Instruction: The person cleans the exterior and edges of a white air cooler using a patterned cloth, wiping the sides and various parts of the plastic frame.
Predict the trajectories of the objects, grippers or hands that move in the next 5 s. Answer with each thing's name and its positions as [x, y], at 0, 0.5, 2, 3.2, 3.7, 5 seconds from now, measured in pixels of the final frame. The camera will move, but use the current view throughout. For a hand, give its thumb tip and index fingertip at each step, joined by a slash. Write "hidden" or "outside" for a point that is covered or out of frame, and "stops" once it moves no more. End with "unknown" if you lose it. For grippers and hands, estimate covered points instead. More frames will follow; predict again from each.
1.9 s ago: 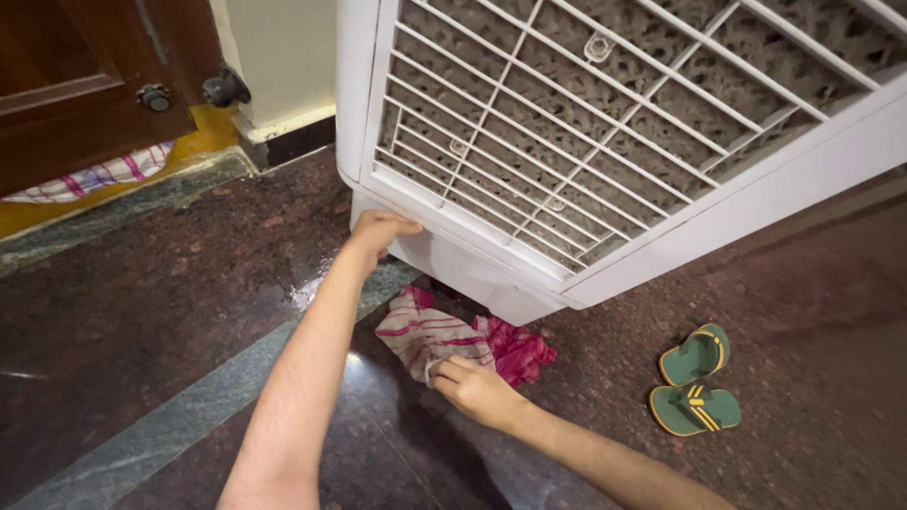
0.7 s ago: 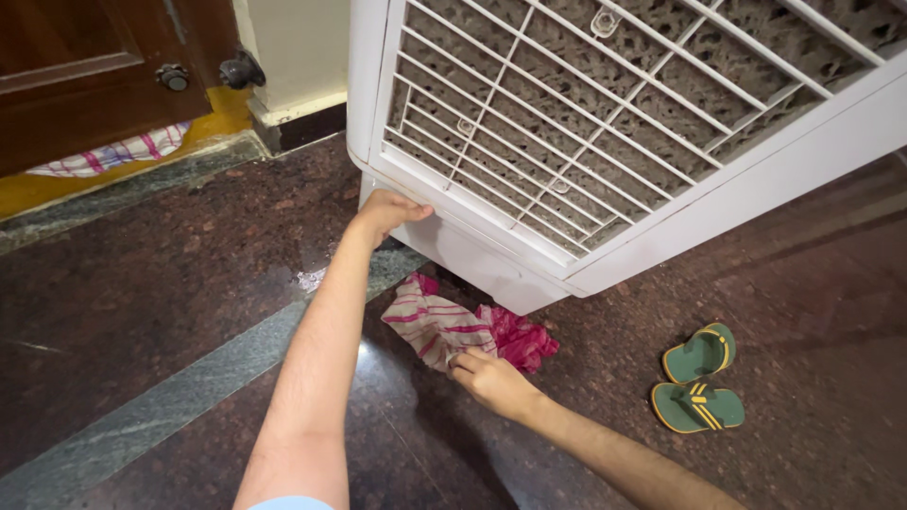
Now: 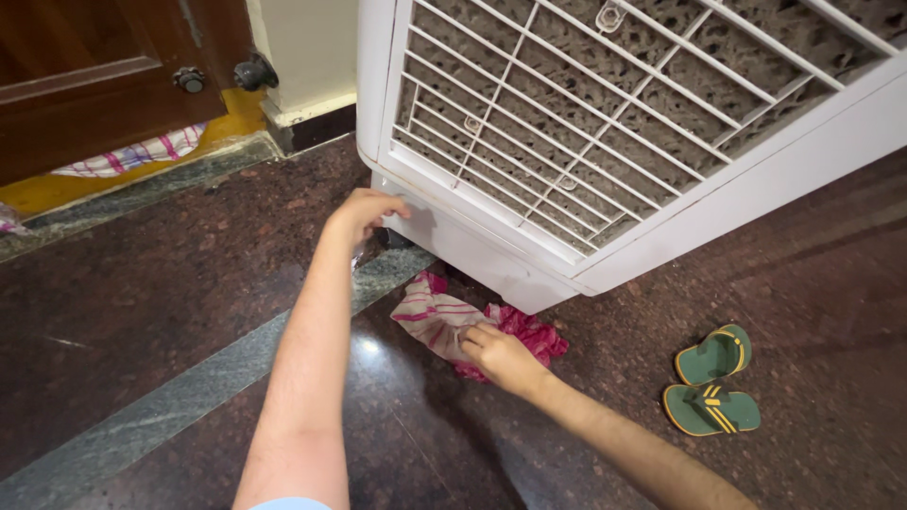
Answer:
left hand: [405, 210]/[401, 213] [401, 192]/[403, 194] [420, 226]/[420, 223] [445, 210]/[442, 211] [442, 207]/[433, 211] [429, 189]/[417, 198]
right hand: [473, 361]/[470, 352] [475, 359]/[471, 351] [474, 363]/[468, 352] [472, 350]/[466, 342] [472, 348]/[466, 341] [448, 257]/[441, 244]

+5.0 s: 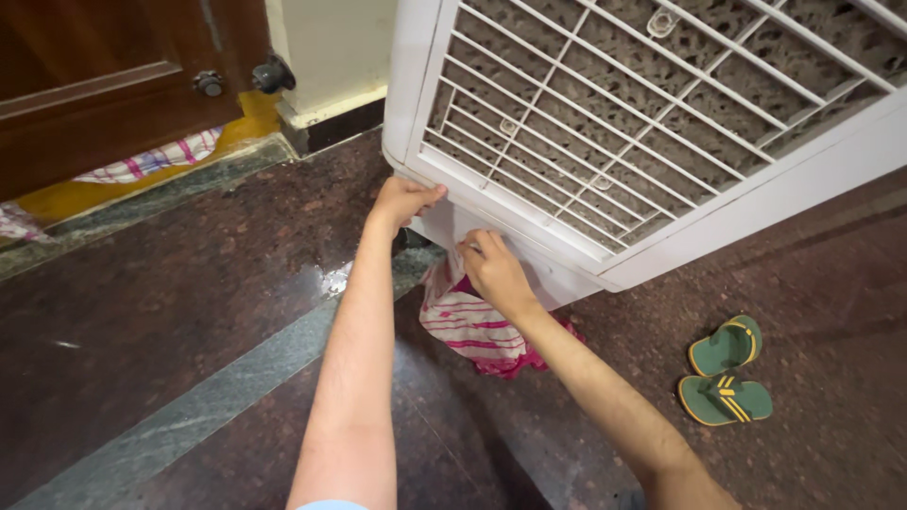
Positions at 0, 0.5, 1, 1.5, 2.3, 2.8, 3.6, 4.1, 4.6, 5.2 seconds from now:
pink and white striped cloth: [478, 324] [477, 326] [473, 327] [479, 338] [487, 324] [446, 325] [457, 297] [487, 321] [491, 309] [500, 306]
left hand: [445, 193]/[433, 202] [430, 201]/[425, 202] [443, 233]/[427, 219] [450, 199]/[445, 206] [399, 319]/[420, 292] [424, 279]/[419, 271] [407, 191]/[403, 180] [427, 199]/[416, 198] [451, 203]/[449, 202] [487, 221]/[480, 226]
right hand: [466, 260]/[460, 248] [467, 266]/[458, 253] [467, 270]/[461, 261] [465, 306]/[462, 302] [464, 358]/[454, 349] [434, 279]/[433, 263] [449, 357]/[429, 337] [497, 392]/[485, 380] [508, 382]/[496, 371] [523, 377]/[514, 367]

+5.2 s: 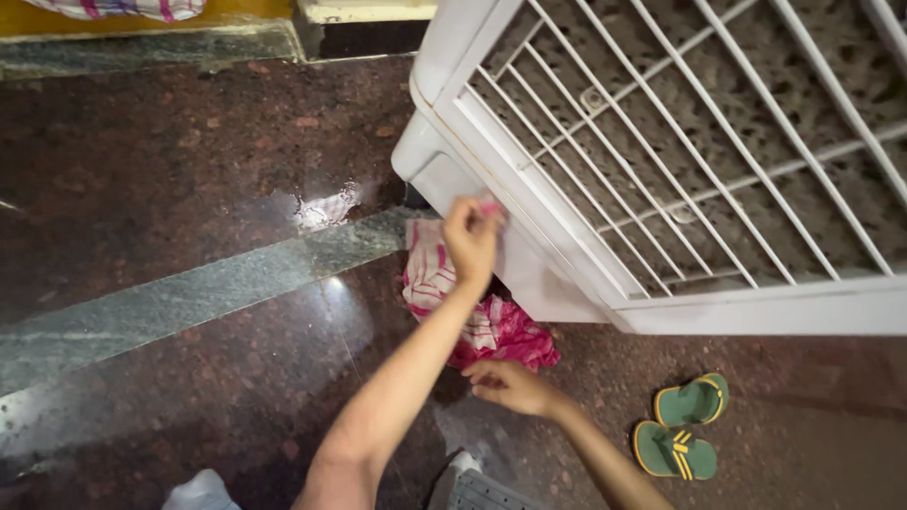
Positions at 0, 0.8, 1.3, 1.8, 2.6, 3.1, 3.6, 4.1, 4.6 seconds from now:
pink and white striped cloth: [479, 315] [474, 312] [502, 331] [508, 329] [531, 340] [523, 335] [524, 330] [515, 328] [498, 325]
left hand: [495, 213]/[486, 215] [527, 264]/[529, 262] [555, 282]/[555, 279] [588, 330]/[592, 317] [629, 352]/[630, 346] [620, 338]/[618, 324] [614, 331]/[613, 323] [597, 315]/[602, 308] [554, 292]/[555, 284]
right hand: [476, 393]/[468, 377] [489, 384]/[483, 372] [544, 347]/[540, 338] [583, 340]/[590, 332] [605, 369]/[639, 358] [609, 348]/[618, 339] [598, 358]/[614, 346] [591, 358]/[607, 345] [577, 360]/[592, 346]

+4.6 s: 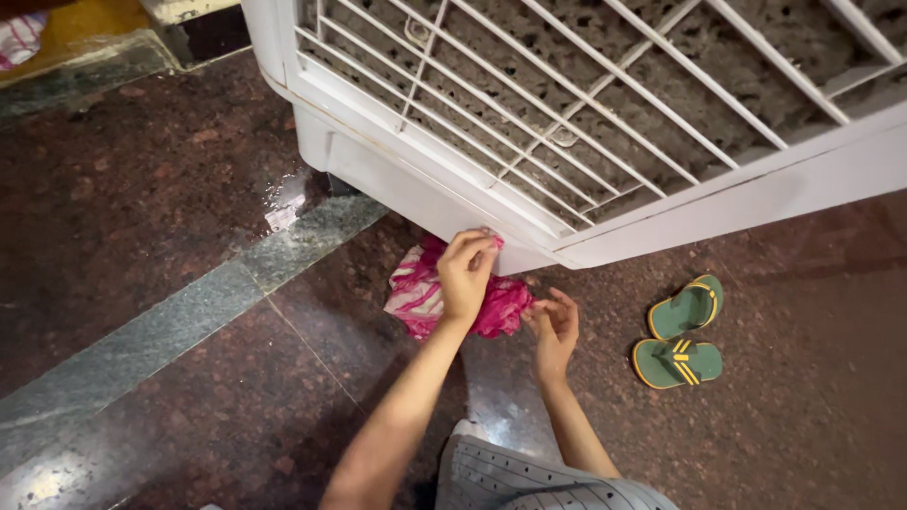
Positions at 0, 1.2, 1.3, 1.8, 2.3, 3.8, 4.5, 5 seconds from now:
pink and white striped cloth: [439, 293] [397, 268] [396, 266] [399, 267] [388, 257] [409, 264] [403, 262] [386, 263]
left hand: [490, 247]/[488, 239] [326, 133]/[316, 132] [335, 138]/[327, 136] [399, 184]/[397, 180] [301, 126]/[292, 126] [331, 157]/[326, 157] [324, 142]/[324, 140] [303, 154]/[302, 151]
right hand: [540, 308]/[554, 291] [464, 291]/[460, 283] [460, 293]/[455, 283] [453, 295]/[448, 289] [448, 290]/[441, 285] [456, 312]/[450, 307] [462, 320]/[457, 315] [450, 319]/[445, 313]

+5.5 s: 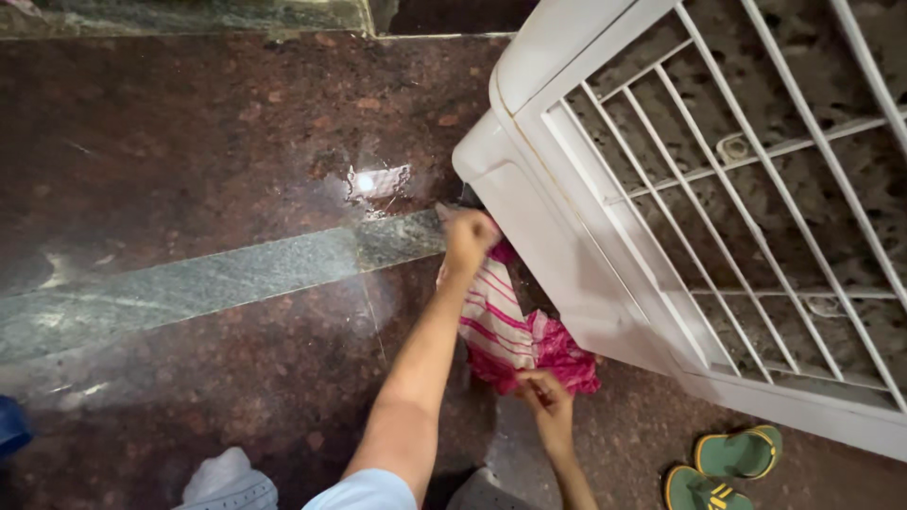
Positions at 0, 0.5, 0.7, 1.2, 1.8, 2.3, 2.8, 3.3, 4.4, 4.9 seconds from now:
pink and white striped cloth: [507, 323] [504, 318] [507, 319] [533, 344] [550, 362] [554, 363] [515, 345] [509, 310] [544, 344] [525, 331]
left hand: [487, 220]/[484, 221] [491, 203]/[485, 201] [508, 217]/[505, 213] [544, 282]/[546, 273] [514, 382]/[518, 380] [538, 339]/[541, 311] [493, 295]/[498, 278] [491, 218]/[489, 205] [558, 260]/[556, 250] [573, 294]/[575, 281]
right hand: [521, 388]/[519, 379] [516, 390]/[513, 380] [521, 378]/[520, 368] [531, 337]/[541, 317] [580, 341]/[592, 331] [592, 348]/[592, 338] [507, 331]/[504, 315] [491, 317]/[501, 277] [476, 401]/[471, 377] [505, 374]/[501, 352]

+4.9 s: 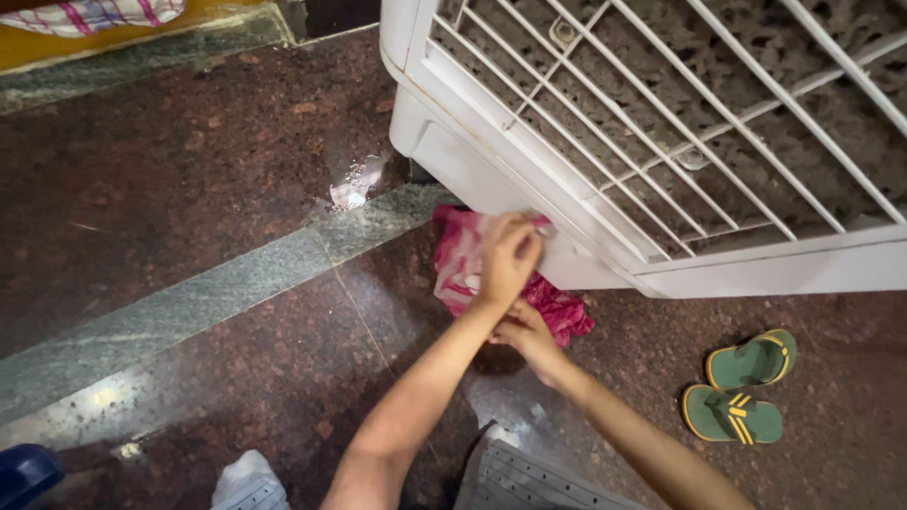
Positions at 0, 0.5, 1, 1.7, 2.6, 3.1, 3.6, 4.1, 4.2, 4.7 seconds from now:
pink and white striped cloth: [496, 279] [518, 281] [530, 289] [537, 300] [529, 295] [515, 298] [519, 298] [519, 297] [519, 294] [515, 301]
left hand: [532, 234]/[531, 221] [531, 222]/[525, 214] [567, 258]/[571, 250] [542, 275]/[546, 267] [550, 262]/[549, 257] [517, 243]/[518, 238] [519, 233]/[512, 227] [516, 228]/[505, 221] [517, 230]/[509, 222] [526, 242]/[521, 239]
right hand: [493, 326]/[486, 307] [492, 344]/[483, 330] [487, 344]/[478, 336] [482, 353]/[473, 339] [493, 351]/[485, 341] [524, 307]/[519, 293] [527, 291]/[529, 255] [509, 298]/[519, 256] [506, 302]/[516, 259] [503, 301]/[515, 264]

